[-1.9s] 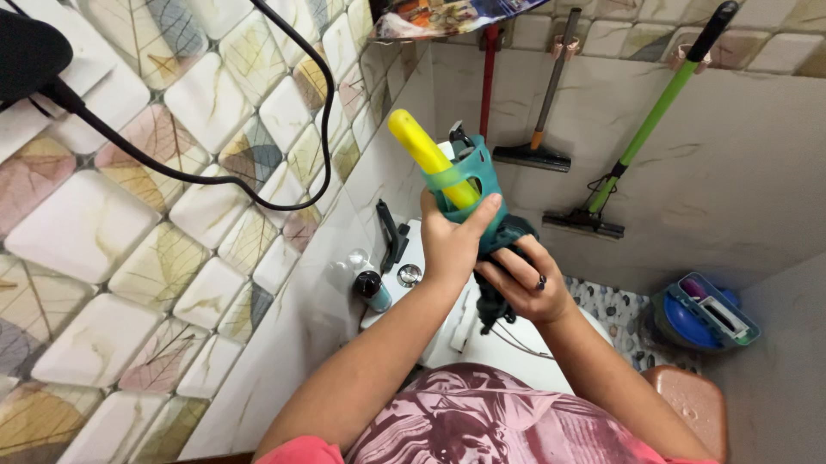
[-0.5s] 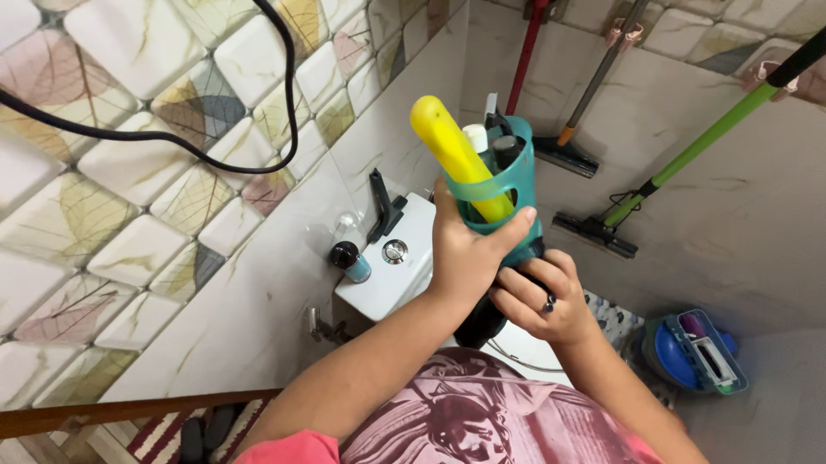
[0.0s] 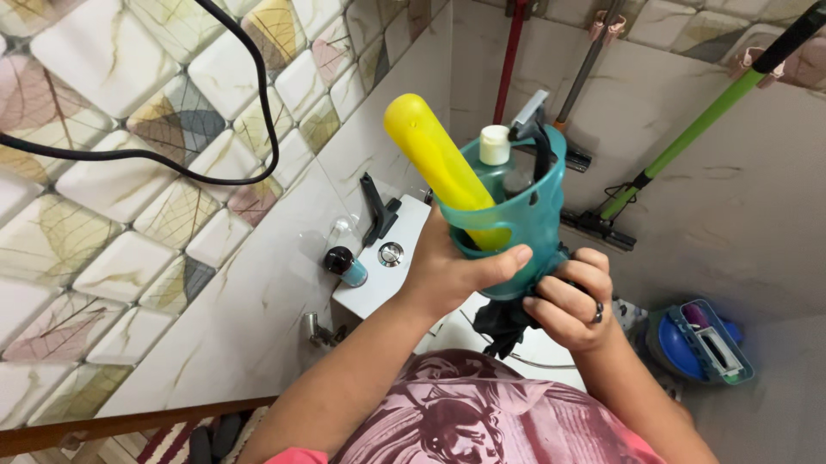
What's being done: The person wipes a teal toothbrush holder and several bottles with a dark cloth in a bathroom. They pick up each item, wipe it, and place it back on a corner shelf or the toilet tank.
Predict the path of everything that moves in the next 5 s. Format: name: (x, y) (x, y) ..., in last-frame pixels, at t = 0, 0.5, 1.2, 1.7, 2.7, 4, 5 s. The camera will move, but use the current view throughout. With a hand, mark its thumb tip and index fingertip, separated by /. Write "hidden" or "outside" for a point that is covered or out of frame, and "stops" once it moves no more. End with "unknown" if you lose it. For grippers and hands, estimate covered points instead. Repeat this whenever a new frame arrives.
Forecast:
teal toothbrush holder with toiletries: (508, 219) (478, 247) (352, 240) (349, 248) (392, 274) (359, 240) (376, 254)
dark green cloth: (514, 313) (523, 331) (392, 346) (352, 365) (519, 308) (396, 348) (445, 337)
left hand: (524, 257)/(515, 212) (464, 275)/(478, 205) (376, 289)/(342, 222) (368, 306)/(356, 271) (387, 321)/(400, 257) (365, 303)/(365, 224) (363, 296)/(382, 223)
right hand: (521, 291)/(529, 296) (518, 305)/(565, 303) (417, 325)/(415, 316) (397, 342)/(390, 346) (533, 279)/(552, 250) (420, 348)/(430, 358) (426, 326)/(489, 311)

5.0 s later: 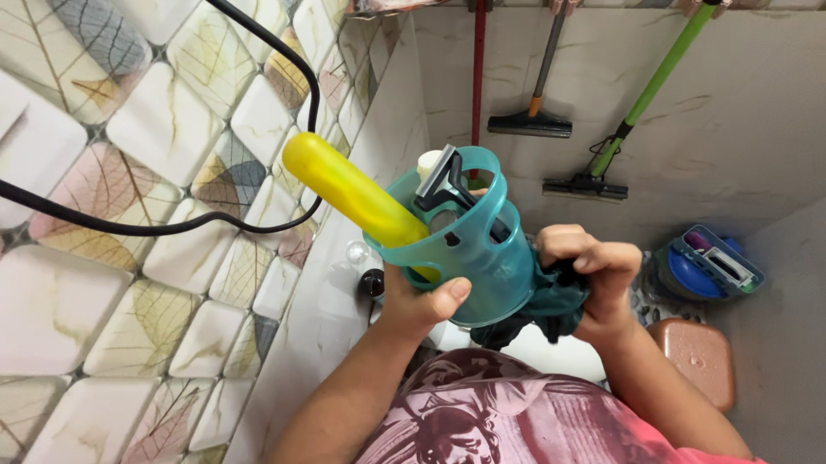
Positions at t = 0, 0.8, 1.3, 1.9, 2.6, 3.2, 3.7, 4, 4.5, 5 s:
teal toothbrush holder with toiletries: (462, 245) (507, 264) (446, 221) (477, 218) (429, 221) (443, 246) (467, 280) (489, 314) (458, 270) (453, 259)
dark green cloth: (545, 303) (565, 261) (574, 242) (524, 282) (507, 283) (511, 300) (539, 289) (545, 282) (515, 285) (524, 270)
left hand: (464, 286)/(456, 216) (510, 316)/(505, 230) (467, 246)/(436, 205) (481, 276)/(431, 198) (489, 241)/(462, 220) (501, 275)/(420, 195) (518, 328)/(455, 226) (509, 353)/(498, 254) (504, 322)/(449, 227) (509, 288)/(460, 238)
right hand: (518, 300)/(584, 267) (560, 244)/(561, 225) (642, 186)/(570, 184) (535, 263)/(530, 237) (508, 264)/(509, 245) (516, 280)/(510, 265) (534, 267)/(526, 258) (523, 241)/(517, 244) (503, 238)/(489, 241) (512, 261)/(510, 253)

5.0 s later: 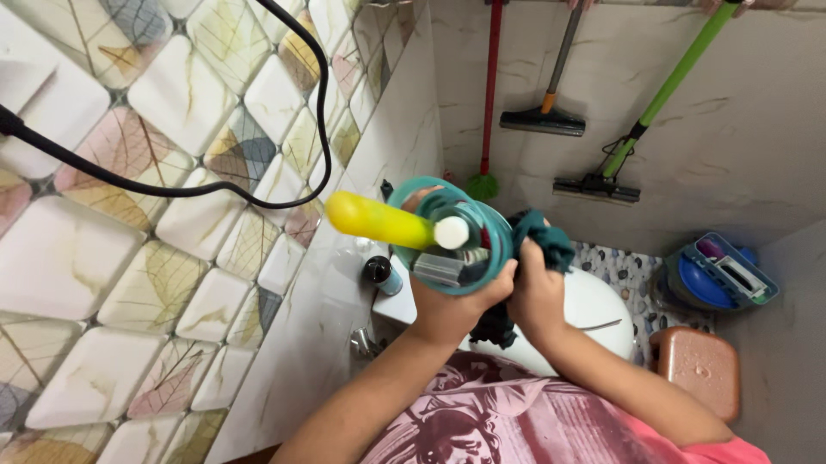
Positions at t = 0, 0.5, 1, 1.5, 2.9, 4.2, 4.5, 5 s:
teal toothbrush holder with toiletries: (453, 237) (430, 211) (431, 220) (425, 203) (525, 195) (449, 247) (447, 279) (461, 290)
dark green cloth: (527, 258) (529, 273) (511, 251) (489, 278) (542, 241) (551, 262) (578, 269) (560, 288)
left hand: (506, 267)/(461, 217) (465, 255)/(430, 197) (472, 276)/(431, 182) (474, 247)/(409, 164) (584, 229)/(545, 180) (476, 298)/(423, 210) (465, 325)/(440, 246) (479, 340)/(449, 247)
right hand: (515, 249)/(513, 240) (525, 274)/(527, 265) (457, 298)/(469, 231) (482, 256)/(480, 235) (582, 203)/(542, 200) (548, 266)/(540, 249) (566, 274)/(562, 259) (571, 272)/(573, 264)

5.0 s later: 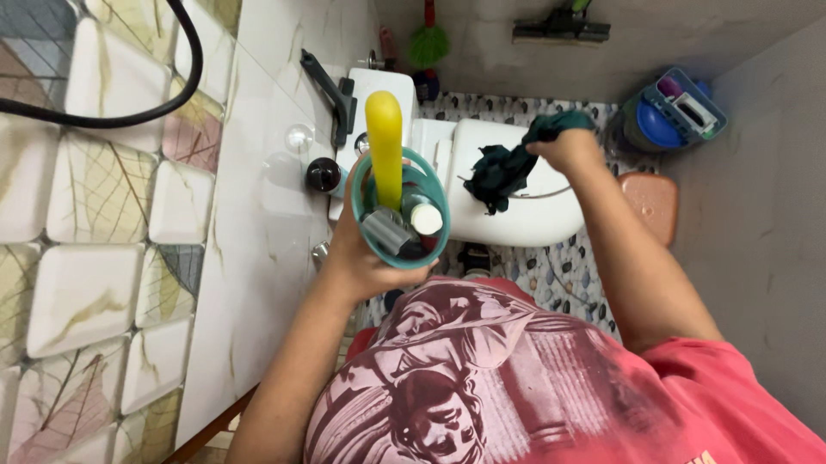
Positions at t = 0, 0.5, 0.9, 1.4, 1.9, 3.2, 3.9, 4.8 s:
teal toothbrush holder with toiletries: (400, 209) (410, 185) (384, 141) (355, 173) (371, 200) outside outside hidden
dark green cloth: (516, 165) (490, 177) stops
left hand: (432, 265)/(375, 155) (416, 243)/(391, 134) (390, 202)/(385, 103) (327, 229)/(310, 89) (335, 255)/(306, 117) (369, 63)/outside (380, 58)/outside (281, 179)/(329, 211)
right hand: (530, 150)/(531, 139) (483, 176)/(450, 102) (411, 250)/(411, 73) (375, 234)/(390, 106) (394, 236)/(389, 150) outside outside (533, 80)/(539, 60)

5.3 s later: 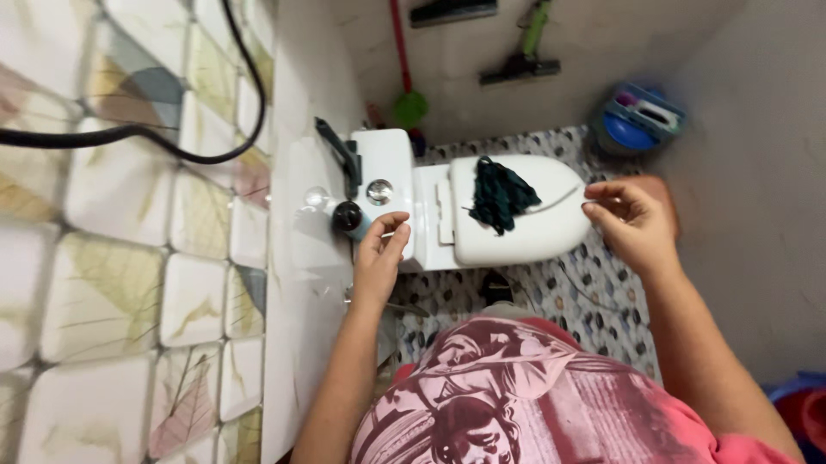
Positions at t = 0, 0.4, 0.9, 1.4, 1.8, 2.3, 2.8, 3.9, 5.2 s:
left hand: (405, 227)/(407, 219) (457, 227)/(458, 219) (582, 212)/(579, 205) (672, 181)/(670, 175) (650, 143)/(642, 140) (618, 57)/(621, 58) (573, 0)/outside (483, 116)/(455, 99) (503, 15)/(466, 9)
right hand: (589, 208)/(590, 191) (651, 221)/(653, 204) (793, 233)/(801, 220) outside (810, 167)/(805, 153) (756, 108)/(748, 94) (719, 7)/outside (495, 73)/(475, 70) outside

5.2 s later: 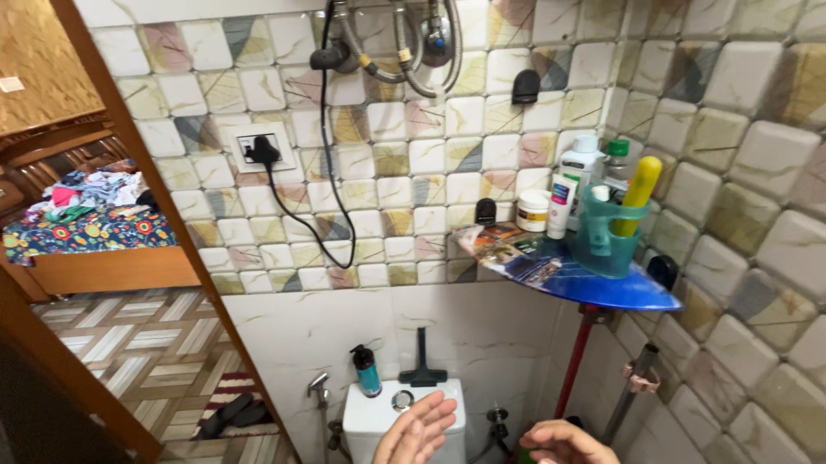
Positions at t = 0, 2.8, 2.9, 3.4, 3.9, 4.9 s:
white G&H tube: hidden hidden (465, 238) outside outside outside
left hand: (413, 418)/(436, 398) (389, 368)/(386, 327) (384, 392)/(373, 342) outside outside outside

